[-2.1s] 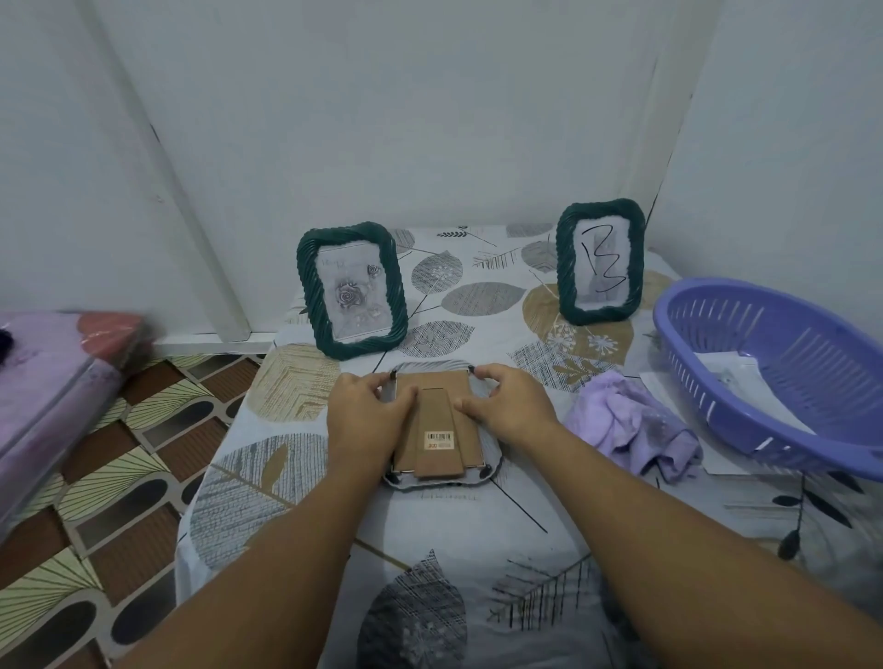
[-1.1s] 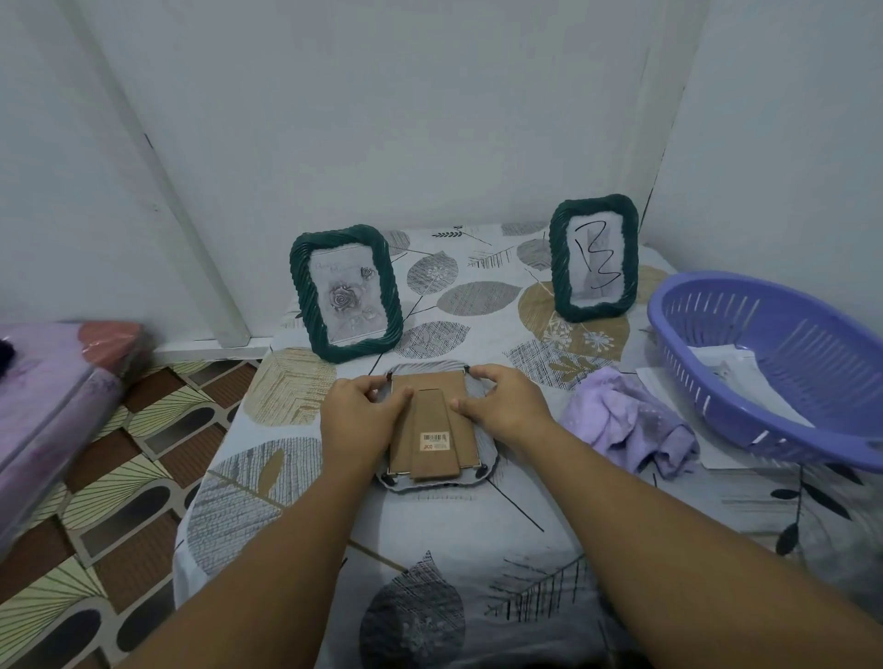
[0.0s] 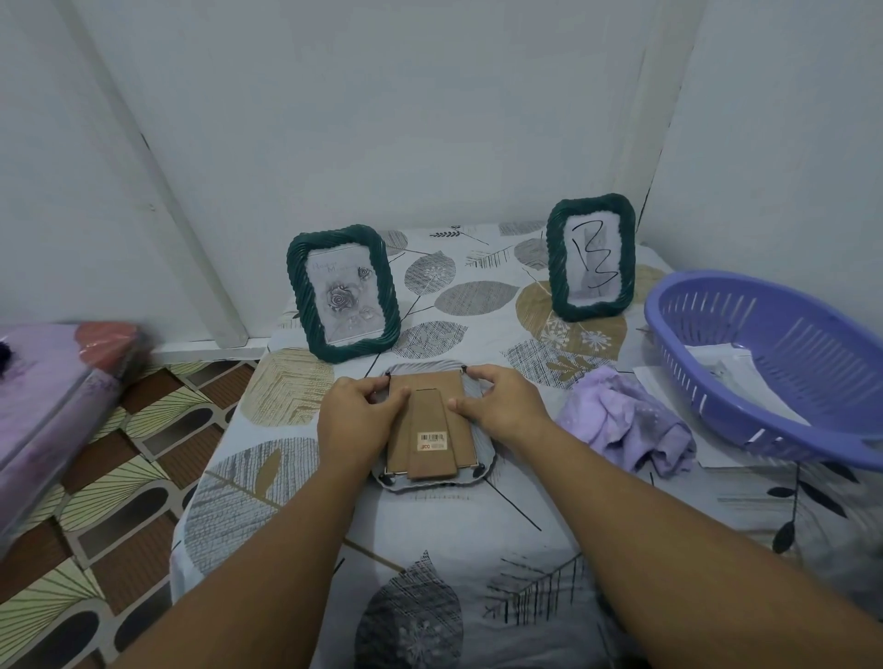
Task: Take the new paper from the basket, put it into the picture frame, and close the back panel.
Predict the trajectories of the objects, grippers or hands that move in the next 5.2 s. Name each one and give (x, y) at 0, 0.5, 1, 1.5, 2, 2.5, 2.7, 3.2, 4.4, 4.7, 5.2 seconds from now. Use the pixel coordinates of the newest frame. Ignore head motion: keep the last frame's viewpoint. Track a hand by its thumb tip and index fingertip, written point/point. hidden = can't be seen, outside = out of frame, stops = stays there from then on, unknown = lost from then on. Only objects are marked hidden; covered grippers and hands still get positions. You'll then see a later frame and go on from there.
left hand: (403, 381)/(385, 372) (403, 382)/(389, 383) (402, 382)/(389, 383) (405, 382)/(396, 385) (391, 381)/(387, 379) (386, 476)/(400, 470) (386, 479)/(395, 475) (391, 478)/(394, 475) (387, 481)/(390, 477) (393, 480)/(391, 475) (395, 469)/(398, 466)
right hand: (444, 404)/(467, 371) (446, 403)/(467, 373) (441, 405)/(462, 377) (440, 400)/(455, 370) (466, 398)/(464, 382) (469, 475)/(461, 457) (470, 476)/(462, 455) (471, 475)/(465, 454) stops

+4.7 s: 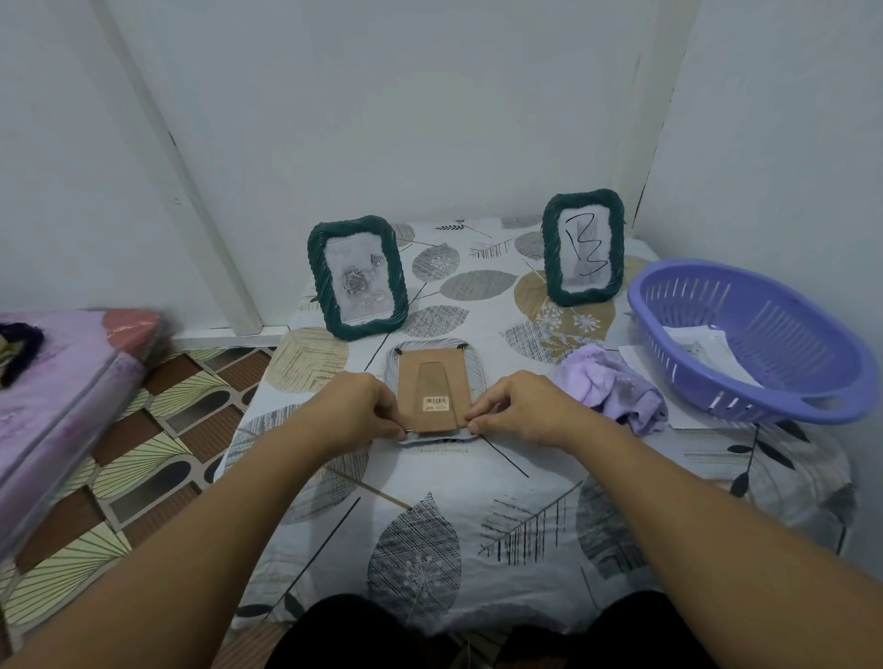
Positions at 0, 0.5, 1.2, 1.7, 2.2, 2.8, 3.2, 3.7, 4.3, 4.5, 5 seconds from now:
gray rope-textured picture frame: (435, 390) (435, 391) (434, 391) (434, 390) (434, 390) (435, 390) (435, 389) (433, 389) (463, 366) (473, 360) (490, 349)
left hand: (402, 435)/(400, 431) (403, 427)/(406, 425) (401, 413)/(396, 418) (405, 410)/(414, 406) (431, 422)/(413, 416) (430, 423)/(411, 423) (432, 422)/(412, 421) (384, 396)/(378, 420) (436, 362)/(440, 363) (462, 352)/(460, 352) (462, 334)/(473, 336)
right hand: (470, 429)/(469, 421) (466, 433)/(468, 421) (469, 431)/(469, 420) (473, 424)/(471, 418) (468, 429)/(472, 422) (469, 419)/(475, 420) (465, 410)/(477, 420) (452, 389)/(452, 409) (458, 319)/(453, 356) (456, 293)/(457, 335) (507, 306)/(512, 312)

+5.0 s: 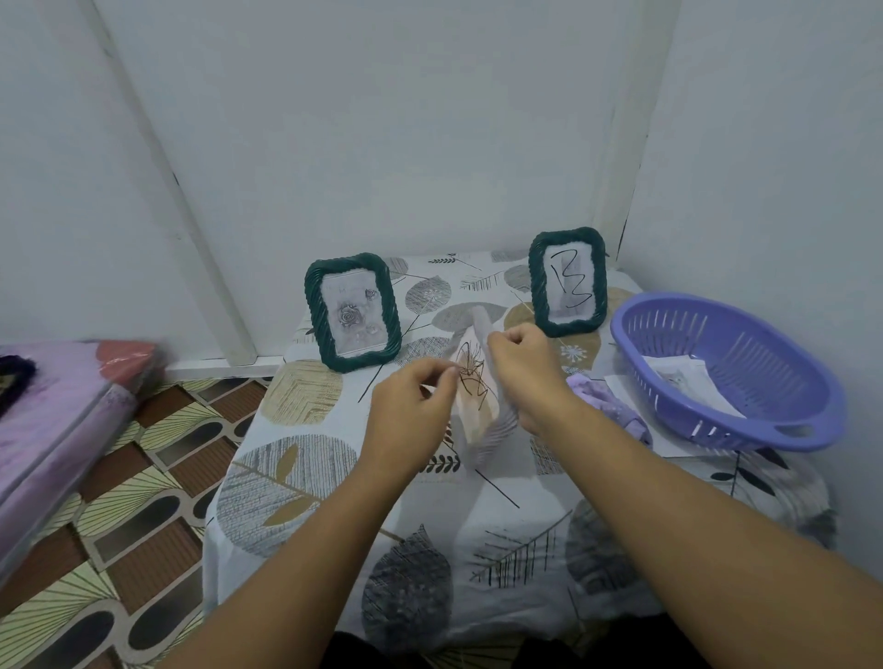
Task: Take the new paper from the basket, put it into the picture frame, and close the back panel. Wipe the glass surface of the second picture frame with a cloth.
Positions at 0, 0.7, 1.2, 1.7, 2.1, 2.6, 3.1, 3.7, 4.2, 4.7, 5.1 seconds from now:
gray rope-textured picture frame: (479, 382) (457, 406) (461, 398) (458, 397) (452, 402) stops
lilac cloth: (602, 410) (602, 410) (602, 410) (585, 410) (552, 415) (535, 375) (462, 376) (460, 367) (456, 367) (455, 378) (460, 369)
left hand: (452, 368)/(463, 369) (420, 396)/(428, 398) (432, 416)/(433, 391) (430, 416)/(429, 393) (426, 408)/(430, 380) (425, 381)/(431, 368) (436, 390)/(439, 370) (432, 395)/(434, 372) stops
right hand: (495, 340)/(499, 346) (492, 390)/(485, 381) (503, 372)/(508, 359) (573, 431)/(569, 403) (545, 422)/(545, 415) (533, 365)/(527, 348) (464, 388)/(463, 371) (468, 371)/(462, 357) (463, 370)/(458, 357) (458, 381)/(456, 367) (468, 370)/(465, 357)

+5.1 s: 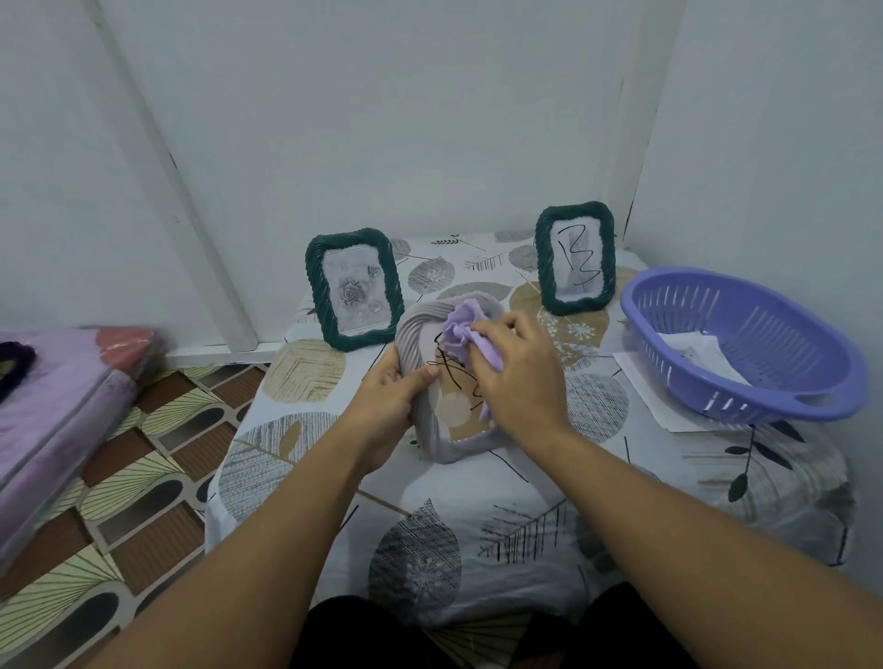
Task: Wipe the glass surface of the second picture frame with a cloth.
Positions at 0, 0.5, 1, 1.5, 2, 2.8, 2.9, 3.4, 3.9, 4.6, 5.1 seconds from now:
lilac cloth: (468, 337) (454, 335) (453, 349) (449, 331) (445, 336) (443, 335) (452, 356) (462, 374) (467, 380) (458, 367) (443, 348)
right hand: (476, 342)/(472, 329) (461, 345)/(457, 330) (456, 364)/(457, 350) (454, 342)/(454, 332) (449, 348)/(449, 336) (446, 348)/(447, 337) (454, 368)/(455, 358) (460, 389)/(460, 380) (473, 398)/(473, 388) (459, 384)/(459, 372) (450, 364)/(449, 352)

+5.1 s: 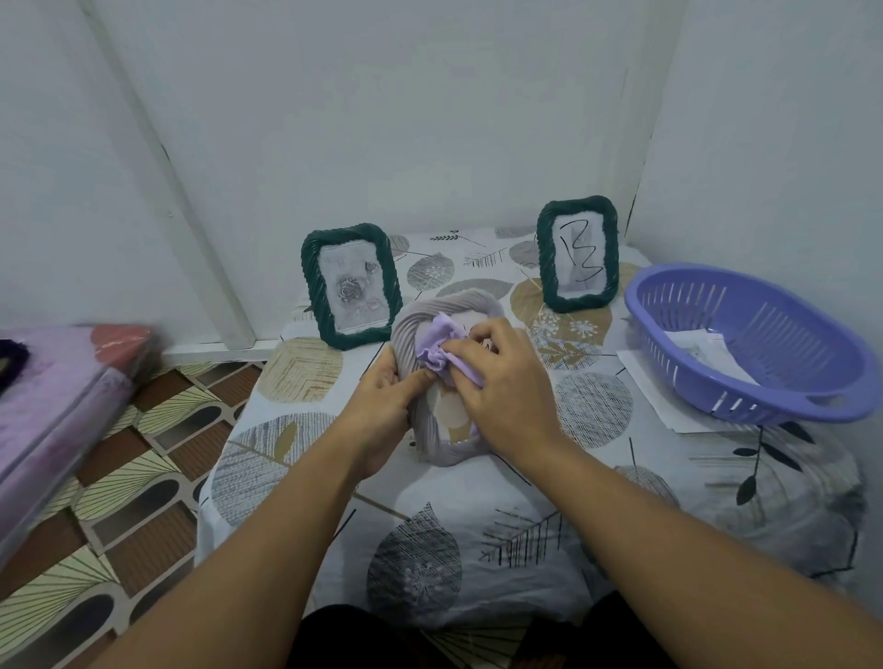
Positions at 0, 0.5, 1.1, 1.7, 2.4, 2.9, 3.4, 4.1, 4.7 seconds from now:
lilac cloth: (443, 348) (445, 325) (443, 340) (442, 340) (469, 352) (441, 332) (446, 336) (478, 325) (451, 331)
right hand: (450, 363)/(448, 351) (452, 339)/(452, 329) (451, 350)/(449, 338) (448, 352)/(448, 339) (477, 365)/(473, 350) (446, 346)/(444, 332) (454, 347)/(452, 335) (483, 331)/(481, 316) (458, 343)/(456, 330)

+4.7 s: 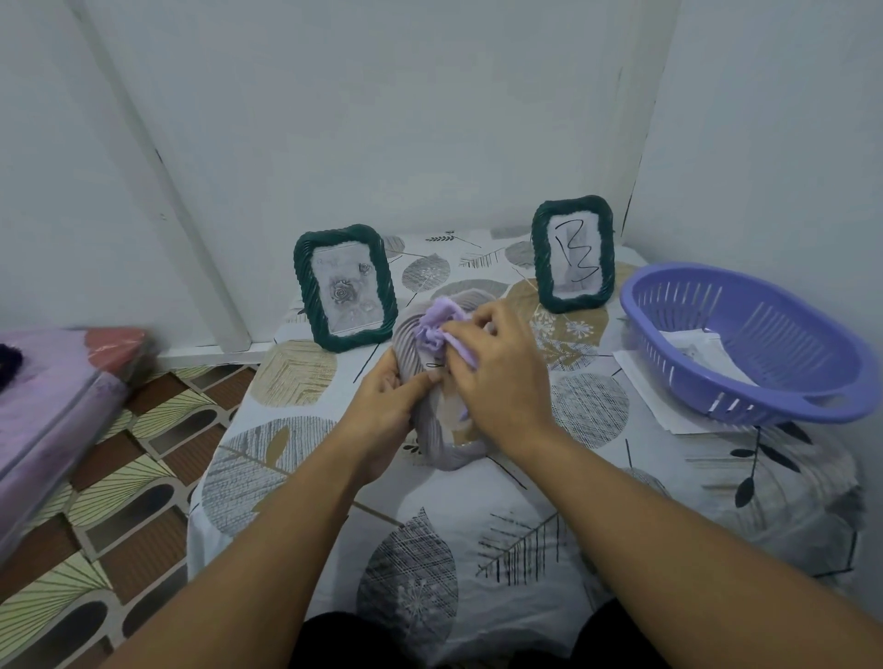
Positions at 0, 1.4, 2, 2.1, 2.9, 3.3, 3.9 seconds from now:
lilac cloth: (444, 332) (481, 338) (460, 359) (466, 382) (453, 351) (450, 337) (479, 345)
left hand: (440, 375)/(441, 343) (434, 361)/(444, 341) (436, 358)/(446, 342) (434, 358)/(446, 345) (434, 356)/(446, 341) (437, 350)/(449, 337) (437, 360)/(447, 344)
right hand: (451, 345)/(449, 331) (488, 347)/(483, 332) (464, 376)/(462, 366) (471, 400)/(469, 388) (454, 367)/(454, 357) (452, 347)/(453, 340) (485, 357)/(485, 349)

